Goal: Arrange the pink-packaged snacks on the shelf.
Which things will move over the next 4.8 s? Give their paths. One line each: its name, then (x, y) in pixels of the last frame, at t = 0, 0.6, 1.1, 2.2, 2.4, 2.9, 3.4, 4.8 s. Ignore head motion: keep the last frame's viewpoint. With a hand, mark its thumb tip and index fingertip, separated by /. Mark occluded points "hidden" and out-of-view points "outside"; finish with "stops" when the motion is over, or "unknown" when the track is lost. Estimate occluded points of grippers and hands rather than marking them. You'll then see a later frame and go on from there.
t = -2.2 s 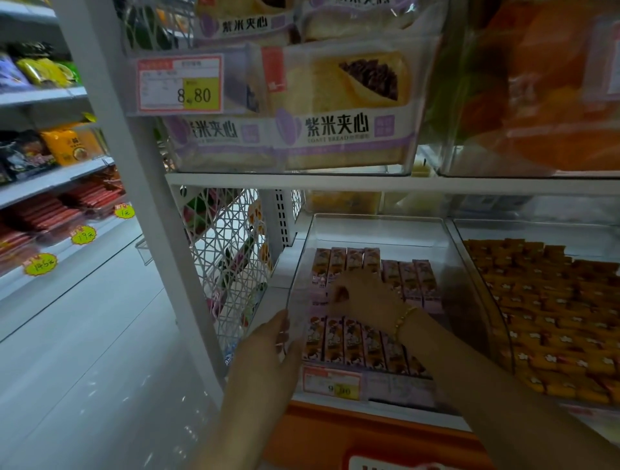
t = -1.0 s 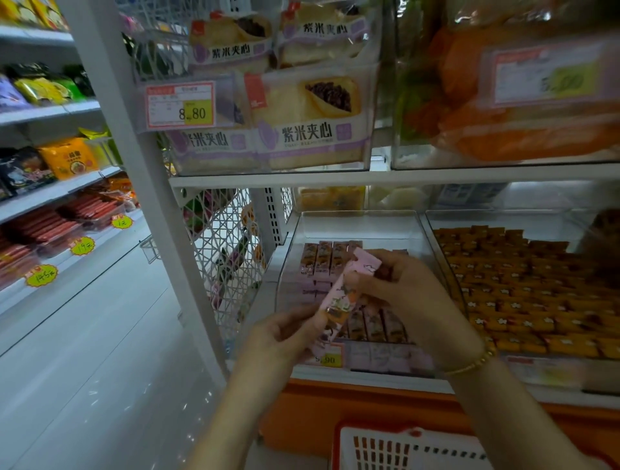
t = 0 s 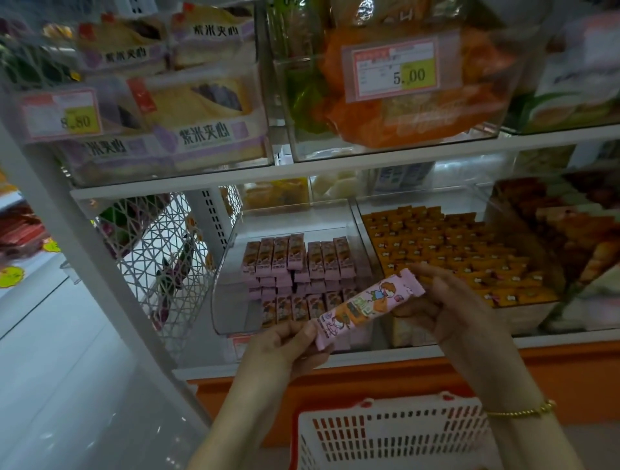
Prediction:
pink snack bar: (368, 306) (336, 293) (293, 280) (244, 314) stops
pink snack bar: (268, 312) (268, 312) (268, 312) (268, 312) (268, 312) (267, 311) (283, 273) (284, 296)
left hand: (314, 326)/(324, 330) (322, 342)/(312, 301) (274, 314)/(273, 294) (223, 319)/(214, 301) (223, 320)/(214, 300) (229, 319)/(220, 301) (242, 316)/(230, 296) (290, 336)/(273, 283)
right hand: (428, 275)/(405, 269) (362, 275)/(354, 280) (325, 295)/(312, 241) (259, 302)/(270, 296) (271, 303)/(275, 301) (268, 309)/(267, 295) (290, 262)/(291, 252) (288, 248)/(305, 279)

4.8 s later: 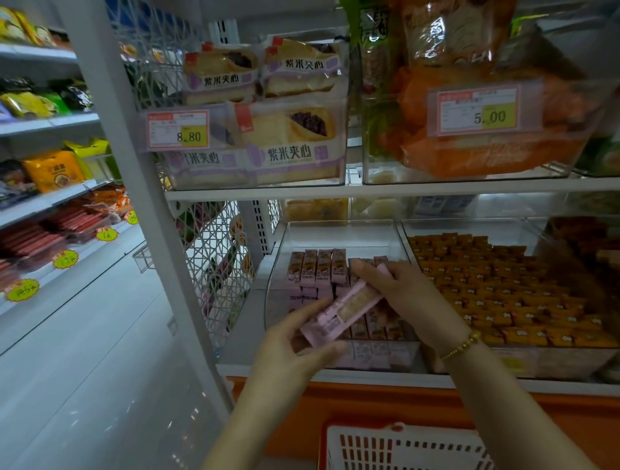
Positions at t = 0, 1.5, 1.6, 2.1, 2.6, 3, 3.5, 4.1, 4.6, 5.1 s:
pink snack bar: (347, 307) (307, 321) stops
pink snack bar: (326, 328) (326, 328) (326, 328) (319, 317) (344, 289) (361, 293) (352, 285) (332, 299) (332, 284) (323, 317)
left hand: (349, 346)/(334, 294) (287, 337)/(278, 317) (287, 338)/(278, 317) (284, 335)/(276, 319) (315, 325)/(312, 322) (314, 316)/(326, 325) (299, 304)/(316, 316) (324, 326)/(315, 293) (290, 314)/(290, 300) (296, 318)/(302, 308)
right hand: (351, 263)/(360, 294) (328, 309)/(323, 304) (327, 312)/(319, 301) (315, 319)/(320, 301) (367, 261)/(355, 259) (402, 258)/(382, 262) (392, 277)/(380, 259) (361, 260)/(349, 288) (338, 270)/(340, 261) (329, 309)/(330, 295)

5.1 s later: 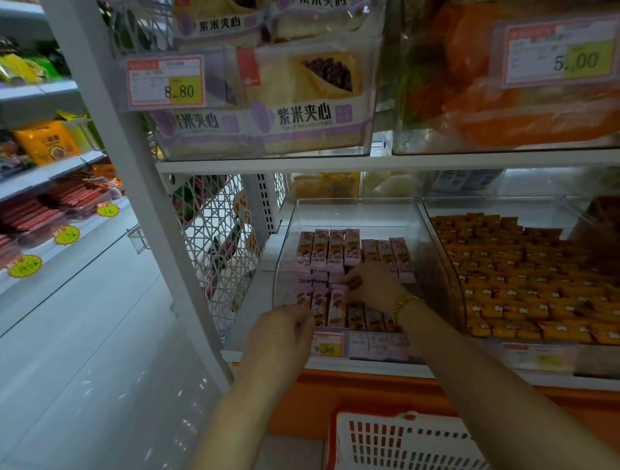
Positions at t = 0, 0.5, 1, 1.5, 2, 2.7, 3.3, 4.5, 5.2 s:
pink snack bar: (356, 316) (356, 313) (358, 303) (383, 276) (416, 314) (395, 307) (356, 284) (355, 308) (355, 308)
pink snack bar: (374, 320) (374, 320) (374, 320) (374, 320) (374, 320) (374, 320) (374, 320) (374, 313) (408, 299)
left hand: (308, 308)/(314, 296) (315, 315)/(317, 298) (321, 330)/(318, 304) (340, 317)/(335, 304) (359, 340)/(368, 354) (363, 343)/(360, 282) (337, 304)/(338, 290) (318, 323)/(334, 301) (377, 328)/(367, 321)
right hand: (341, 295)/(343, 279) (350, 293)/(352, 300) (347, 306)/(352, 288) (389, 248)/(389, 250) (452, 266)/(428, 275) (407, 272)/(403, 271) (369, 259)/(368, 252) (379, 290)/(379, 299) (430, 271)/(418, 264)

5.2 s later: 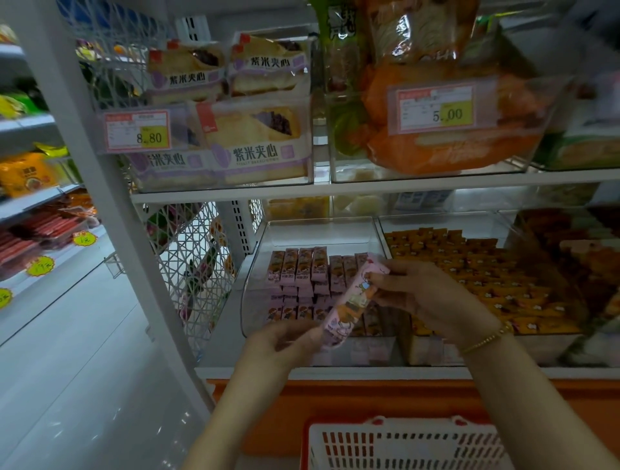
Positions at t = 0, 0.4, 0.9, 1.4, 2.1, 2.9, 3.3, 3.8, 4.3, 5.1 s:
pink snack bar: (353, 303) (361, 314) (342, 307) (386, 358) outside outside hidden hidden hidden hidden
pink snack bar: (373, 323) (373, 323) (373, 323) (373, 323) (373, 323) (373, 323) (373, 323) (352, 326) (339, 301) (370, 323)
left hand: (325, 329)/(321, 325) (338, 348)/(338, 348) (333, 353)/(323, 343) (352, 384)/(341, 342) outside (332, 358)/(329, 346) (316, 350)/(312, 314) (320, 347)/(313, 317) (332, 332)/(333, 308) (353, 362)/(346, 367)
right hand: (371, 279)/(361, 273) (381, 288)/(392, 288) (366, 290)/(375, 292) (422, 360)/(403, 346) outside (359, 313)/(368, 321) (355, 310)/(358, 313) (336, 322)/(348, 316) (341, 293)/(353, 286) (400, 276)/(377, 279)

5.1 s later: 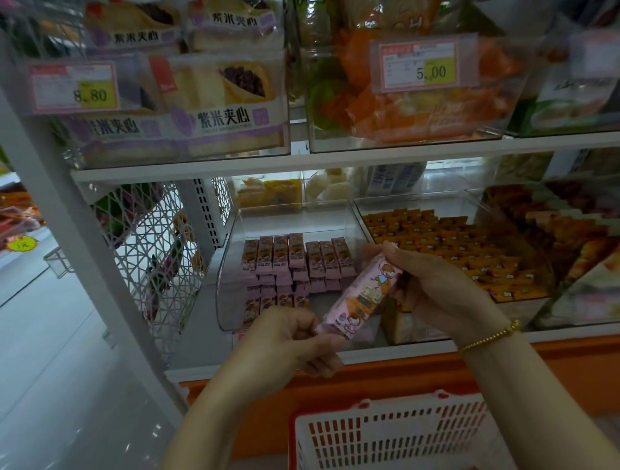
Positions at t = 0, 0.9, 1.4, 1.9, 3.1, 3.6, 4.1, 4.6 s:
pink snack bar: (360, 297) (349, 259) (326, 266) (328, 274) (319, 305) stops
pink snack bar: (354, 301) (354, 301) (354, 301) (354, 301) hidden hidden (340, 296) (303, 272)
left hand: (343, 340)/(336, 347) (311, 280)/(349, 308) (301, 280)/(323, 282) (301, 311)/(291, 297) (293, 312)/(298, 299) unknown
right hand: (385, 248)/(361, 254) (380, 242)/(361, 229) (360, 250)/(349, 229) (329, 259)/(329, 247) unknown

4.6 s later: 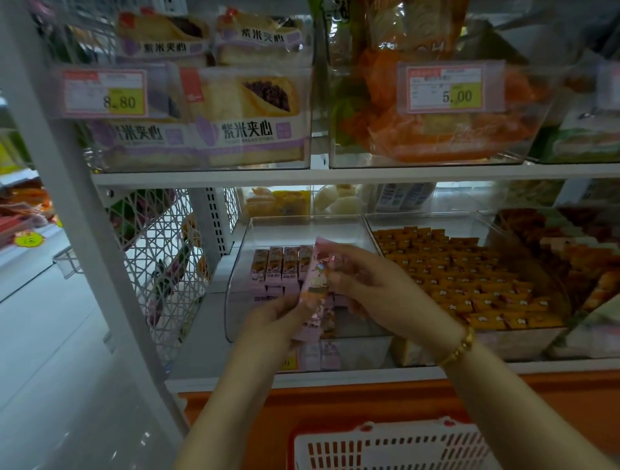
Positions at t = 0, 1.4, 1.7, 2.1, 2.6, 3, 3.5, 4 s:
pink snack bar: (316, 288) (365, 302) (373, 297) (376, 294) (345, 289) (325, 281) (341, 296) (344, 318)
left hand: (317, 299)/(320, 296) (304, 321)/(321, 342) (307, 312)/(327, 324) (304, 305)/(338, 320) (337, 321)/(343, 317) (330, 314)/(313, 288) (300, 333)/(302, 318) (296, 331)/(300, 323)
right hand: (329, 269)/(317, 244) (402, 254)/(379, 276) (389, 282)/(375, 276) (390, 293)/(387, 275) (370, 253)/(362, 239) (327, 264)/(331, 254) (334, 278)/(339, 268) (345, 298)/(350, 309)

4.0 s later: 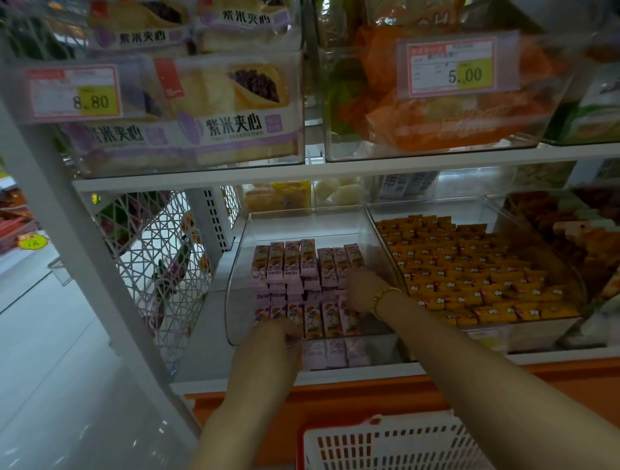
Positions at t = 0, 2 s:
pink snack bar: (349, 316) (343, 330)
left hand: (299, 332)/(303, 323) (278, 332)/(284, 334)

